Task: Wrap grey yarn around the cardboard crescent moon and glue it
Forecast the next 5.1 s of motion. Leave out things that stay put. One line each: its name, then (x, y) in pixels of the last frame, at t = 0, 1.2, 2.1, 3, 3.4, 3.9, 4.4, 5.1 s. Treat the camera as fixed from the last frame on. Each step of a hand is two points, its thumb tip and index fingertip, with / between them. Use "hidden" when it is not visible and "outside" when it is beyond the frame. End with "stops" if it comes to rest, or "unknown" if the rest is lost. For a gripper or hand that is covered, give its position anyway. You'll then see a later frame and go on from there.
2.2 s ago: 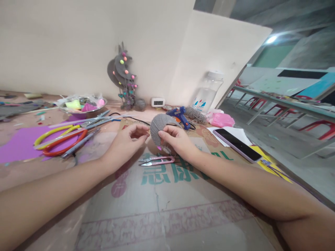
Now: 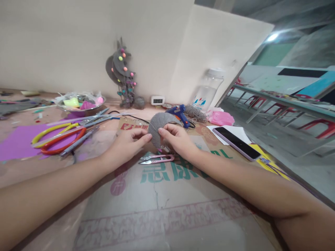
grey yarn-wrapped crescent moon: (157, 122) (146, 119) (155, 122) (156, 120) (155, 121) (153, 122) (156, 122) (152, 124)
left hand: (153, 136)/(153, 141) (148, 128)/(143, 137) (150, 131)/(147, 126) (148, 138)/(149, 131) (148, 139)/(149, 133) (155, 145)/(158, 136) (154, 140)/(155, 130) (151, 133)/(151, 139)
right hand: (159, 130)/(163, 139) (157, 140)/(159, 145) (156, 134)/(160, 139) (157, 133)/(160, 136) (157, 133)/(161, 137) (155, 137)/(157, 140) (158, 133)/(161, 138) (154, 138)/(158, 142)

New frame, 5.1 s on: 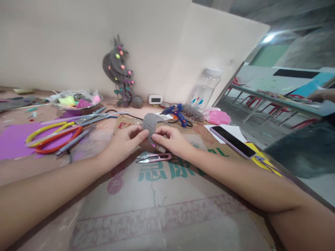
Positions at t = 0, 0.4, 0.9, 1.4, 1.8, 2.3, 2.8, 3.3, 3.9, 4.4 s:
grey yarn-wrapped crescent moon: (150, 122) (143, 119) (144, 118) (145, 116) (147, 112) (138, 121) (137, 119) (147, 111) stops
left hand: (149, 131)/(148, 137) (146, 127)/(142, 134) (147, 129)/(142, 136) (147, 127)/(143, 135) (150, 133)/(150, 139) (149, 131)/(149, 137) (149, 127)/(144, 139) (139, 117)/(144, 121) (141, 121)/(141, 129) (143, 122)/(140, 117)
right hand: (151, 136)/(155, 140) (152, 135)/(150, 136) (150, 139)/(151, 140) (160, 125)/(160, 130) (150, 131)/(144, 127) (150, 128)/(154, 133) (148, 133)/(150, 135) (155, 127)/(157, 131) stops

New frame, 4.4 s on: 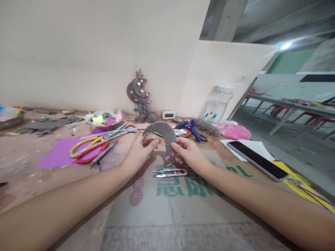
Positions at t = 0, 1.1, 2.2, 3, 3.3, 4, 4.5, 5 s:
grey yarn-wrapped crescent moon: (162, 129) (154, 135) (150, 134) (147, 132) stops
blue hot glue gun: (189, 126) (189, 126) (195, 121) (189, 156) (187, 157) stops
left hand: (160, 139)/(157, 134) (164, 145)/(160, 153) (160, 140)/(157, 148) (156, 140)/(154, 149) (156, 141)/(154, 150) stops
right hand: (170, 144)/(172, 146) (165, 148)/(167, 151) (193, 127)/(196, 126) (184, 161)/(185, 159) (181, 165)/(184, 162) stops

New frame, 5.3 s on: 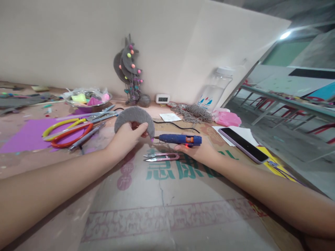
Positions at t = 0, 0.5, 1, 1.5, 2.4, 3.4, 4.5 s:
grey yarn-wrapped crescent moon: (137, 114) (137, 114) (138, 115) (139, 115) (141, 116) (143, 117) (149, 116)
blue hot glue gun: (180, 140) (181, 137) (199, 109) (185, 110) stops
left hand: (147, 125)/(146, 134) (147, 124)/(147, 133) (149, 122)/(149, 131) (149, 122)/(150, 131) (151, 126)/(151, 135) (155, 127)/(154, 133) (159, 138)/(163, 129)
right hand: (173, 147)/(178, 145) (174, 143)/(177, 142) (190, 113)/(186, 117) (184, 110)/(189, 107) (161, 135)/(160, 139) (168, 128)/(163, 131) (164, 131)/(165, 137)

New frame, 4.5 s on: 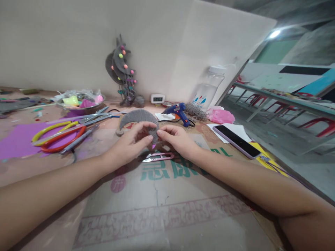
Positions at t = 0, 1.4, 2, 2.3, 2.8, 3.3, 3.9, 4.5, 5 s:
pink thread snips: (159, 157) (159, 157) (159, 157) (159, 157) (159, 157) (151, 160) (167, 128) (165, 130) (164, 131)
left hand: (152, 138)/(157, 129) (149, 136)/(152, 132) (149, 140)/(151, 138) (152, 133)/(149, 138) (145, 127)/(137, 138) (146, 128)/(138, 137) (148, 130)/(140, 140) (150, 133)/(140, 142) (151, 134)/(146, 143)
right hand: (158, 131)/(159, 137) (156, 140)/(157, 144) (157, 135)/(158, 139) (160, 132)/(161, 137) (169, 122)/(167, 123) (156, 164)/(157, 159) (168, 131)/(164, 123) (166, 134)/(162, 127) (167, 134)/(162, 127)

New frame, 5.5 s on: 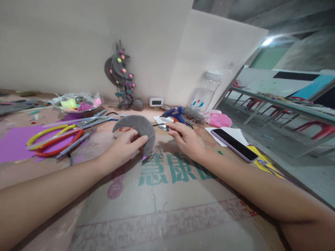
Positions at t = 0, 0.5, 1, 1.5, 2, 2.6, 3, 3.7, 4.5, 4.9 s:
pink thread snips: (165, 128) (164, 130) (164, 132) (165, 133) (163, 136) (163, 134) (163, 134) (163, 134) (163, 134) (165, 131)
left hand: (149, 136)/(145, 146) (150, 137)/(148, 145) (152, 138)/(152, 145) (154, 139)/(151, 147) (149, 136)/(144, 145) stops
right hand: (169, 131)/(164, 126) (167, 133)/(162, 129) (167, 135)/(161, 129) (167, 136)/(160, 131) (165, 138)/(159, 133) (166, 137)/(160, 131) (166, 137)/(159, 132) (166, 136)/(159, 131) (165, 138)/(159, 131) (168, 134)/(162, 129)

